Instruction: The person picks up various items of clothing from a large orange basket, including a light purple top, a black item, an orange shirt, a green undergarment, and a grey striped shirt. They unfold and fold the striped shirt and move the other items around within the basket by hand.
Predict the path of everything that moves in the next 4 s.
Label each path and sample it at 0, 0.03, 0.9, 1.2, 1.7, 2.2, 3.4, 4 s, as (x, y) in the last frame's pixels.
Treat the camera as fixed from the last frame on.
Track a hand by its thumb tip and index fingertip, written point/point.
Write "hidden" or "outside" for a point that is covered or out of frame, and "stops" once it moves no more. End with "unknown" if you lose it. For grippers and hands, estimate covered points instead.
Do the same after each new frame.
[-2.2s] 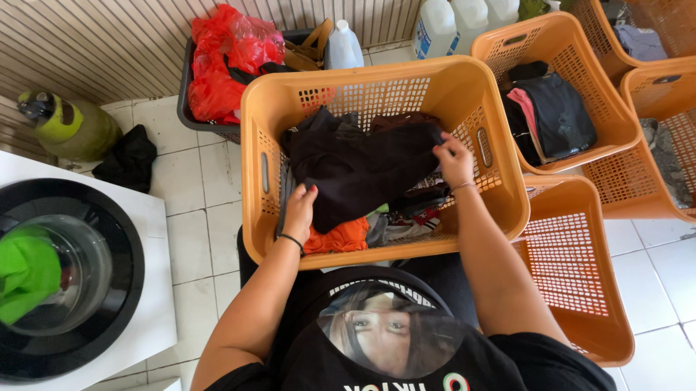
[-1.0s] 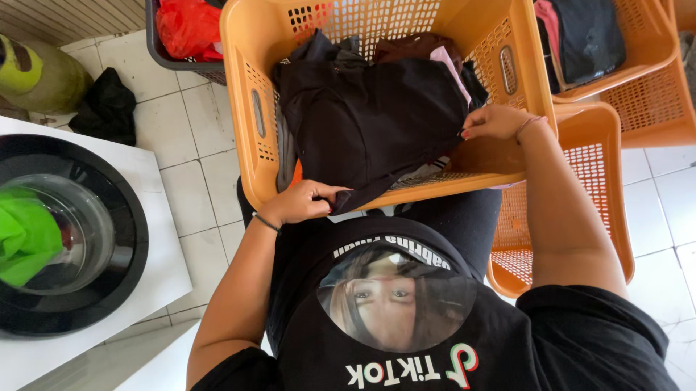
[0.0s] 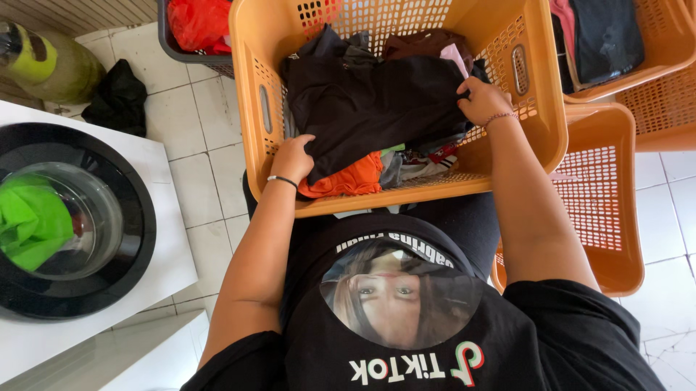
black garment: (372, 109) (372, 107) (382, 117) (383, 117) (370, 122) (375, 120) (401, 117) (402, 97)
left hand: (304, 158)/(314, 135) (307, 157)/(315, 133) (321, 81)/(293, 70) (308, 81)/(308, 81) (300, 86)/(301, 71) (297, 109)/(309, 111) (317, 128)/(316, 112) (317, 87)/(327, 81)
right hand: (459, 104)/(462, 93) (459, 104)/(462, 92) (387, 86)/(380, 59) (386, 88)/(382, 66) (402, 87)/(398, 74) (442, 82)/(438, 68) (337, 170)/(323, 124) (389, 99)/(383, 92)

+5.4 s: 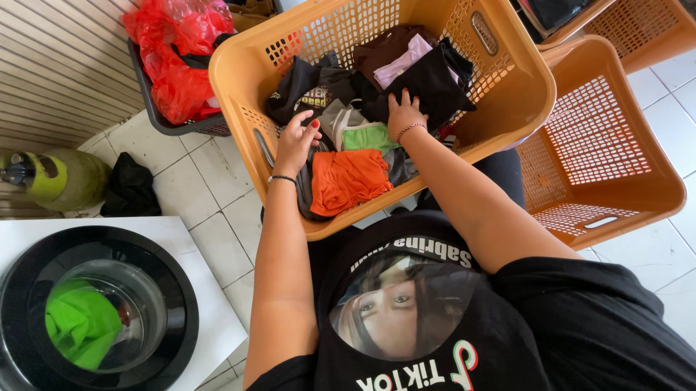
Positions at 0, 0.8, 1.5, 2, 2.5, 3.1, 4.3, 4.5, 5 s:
black garment: (426, 89) (433, 125) (430, 61) (428, 57) (438, 67) stops
orange boxer briefs: (349, 180) (349, 180) (349, 180) (349, 180) (368, 177) (370, 149) (385, 148) (388, 149) (419, 179)
left hand: (317, 121)/(312, 112) (324, 126)/(320, 118) (338, 137)/(327, 131) (346, 140)/(333, 135) (348, 171)/(338, 150) (316, 123)/(316, 121) (345, 144)/(354, 137) (336, 148)/(327, 138) (379, 148)/(379, 129)
right hand: (396, 127)/(392, 94) (466, 96)/(439, 83) (467, 95)/(429, 84) (442, 111)/(428, 82) (405, 145)/(392, 122) (404, 103)/(398, 110) (386, 153)/(372, 132) (399, 112)/(389, 116) (392, 138)/(385, 137)

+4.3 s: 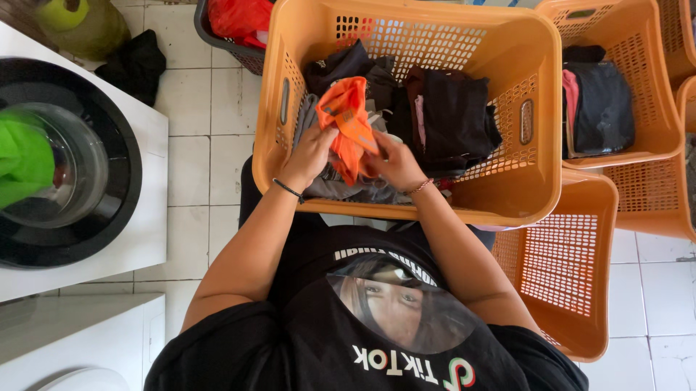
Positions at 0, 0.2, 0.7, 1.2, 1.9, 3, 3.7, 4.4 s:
orange boxer briefs: (348, 125) (353, 129) (365, 164) (337, 144) (362, 153) (378, 145) (368, 133) (361, 139)
left hand: (334, 125)/(347, 125) (325, 124)/(323, 112) (360, 145)/(370, 129) (296, 104)/(304, 101) (314, 118)/(317, 113) (342, 111)/(337, 110) (377, 93)/(371, 98) (362, 102)/(352, 83)
right hand: (365, 155)/(364, 131) (396, 129)/(387, 126) (378, 147)/(373, 142) (406, 131)/(401, 126) (441, 145)/(444, 141) (456, 133)/(466, 135) (397, 109)/(401, 108) (414, 138)/(399, 108)

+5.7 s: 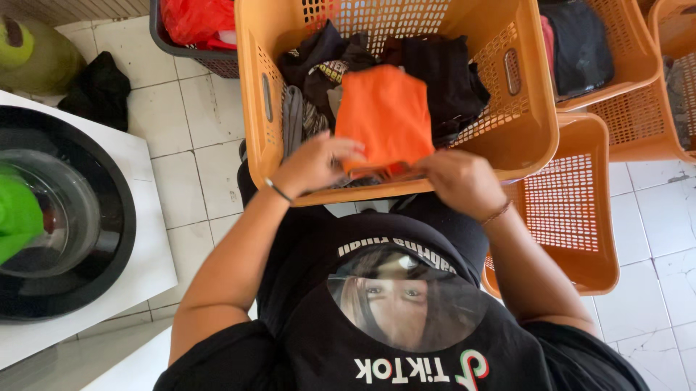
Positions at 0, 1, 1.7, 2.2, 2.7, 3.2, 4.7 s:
orange boxer briefs: (383, 119) (378, 118) (409, 97) (466, 46) (449, 83) (460, 81) (460, 81)
light green underwear: hidden hidden (370, 141) (370, 141) (370, 141) (360, 140) (363, 101)
left hand: (346, 172)/(363, 159) (358, 134)/(332, 102) (331, 86)/(318, 76) (327, 91)/(324, 85) (329, 94)/(328, 88) (341, 106)/(333, 93) (353, 109)/(359, 104)
right hand: (427, 170)/(418, 164) (368, 169)/(366, 116) (439, 86)/(416, 85) (448, 91)/(450, 55) (433, 128)/(431, 95) (372, 146)/(372, 116) (353, 122)/(359, 115)

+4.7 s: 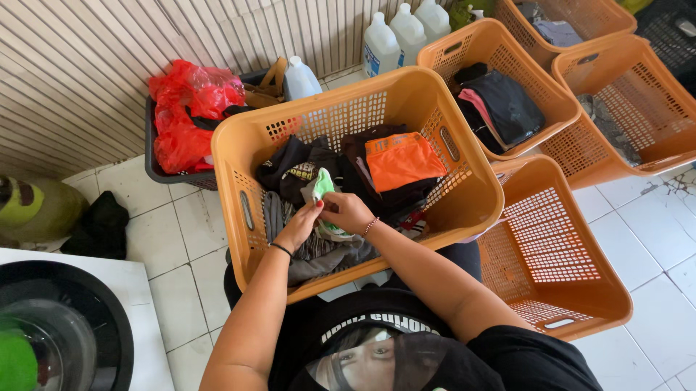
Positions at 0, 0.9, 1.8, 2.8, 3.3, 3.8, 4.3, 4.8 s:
light green underwear: (324, 195) (327, 207) (310, 216) (321, 201) (336, 194) (320, 201) (306, 203) (315, 196)
left hand: (319, 202)/(325, 195) (300, 189)/(313, 186) (285, 188)/(300, 193) (290, 187)/(289, 194) (333, 212)/(326, 201) (285, 183)/(292, 185) (271, 184)/(276, 181) (264, 184)/(268, 178)
right hand: (319, 214)/(324, 207) (343, 183)/(344, 187) (329, 221)/(323, 215) (356, 180)/(341, 181) (352, 177)/(334, 177) (349, 178)/(347, 178) (342, 197)/(341, 193) (354, 175)/(349, 176)

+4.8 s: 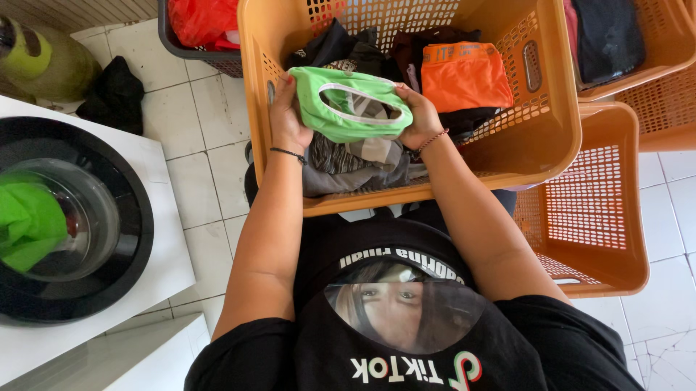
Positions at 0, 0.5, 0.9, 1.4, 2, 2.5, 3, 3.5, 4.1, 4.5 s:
light green underwear: (349, 105) (357, 110) (357, 112) (358, 116) (349, 127) (350, 115) (369, 100) (360, 111) (364, 113) (347, 101)
left hand: (290, 79)/(295, 73) (340, 92)/(324, 84) (353, 105)/(351, 104) (345, 94)/(342, 94) (352, 113)/(349, 125) (381, 165)/(374, 156) (357, 106)/(347, 114) (321, 90)/(313, 77) (335, 103)/(337, 98) (295, 84)/(294, 74)
right hand: (398, 88)/(392, 88) (397, 90)/(385, 70) (374, 109)/(373, 79) (387, 99)/(382, 82) (376, 120)/(361, 100) (379, 136)/(367, 119) (394, 96)/(395, 92) (394, 92)/(398, 85) (387, 103)/(387, 94) (397, 97)/(392, 85)

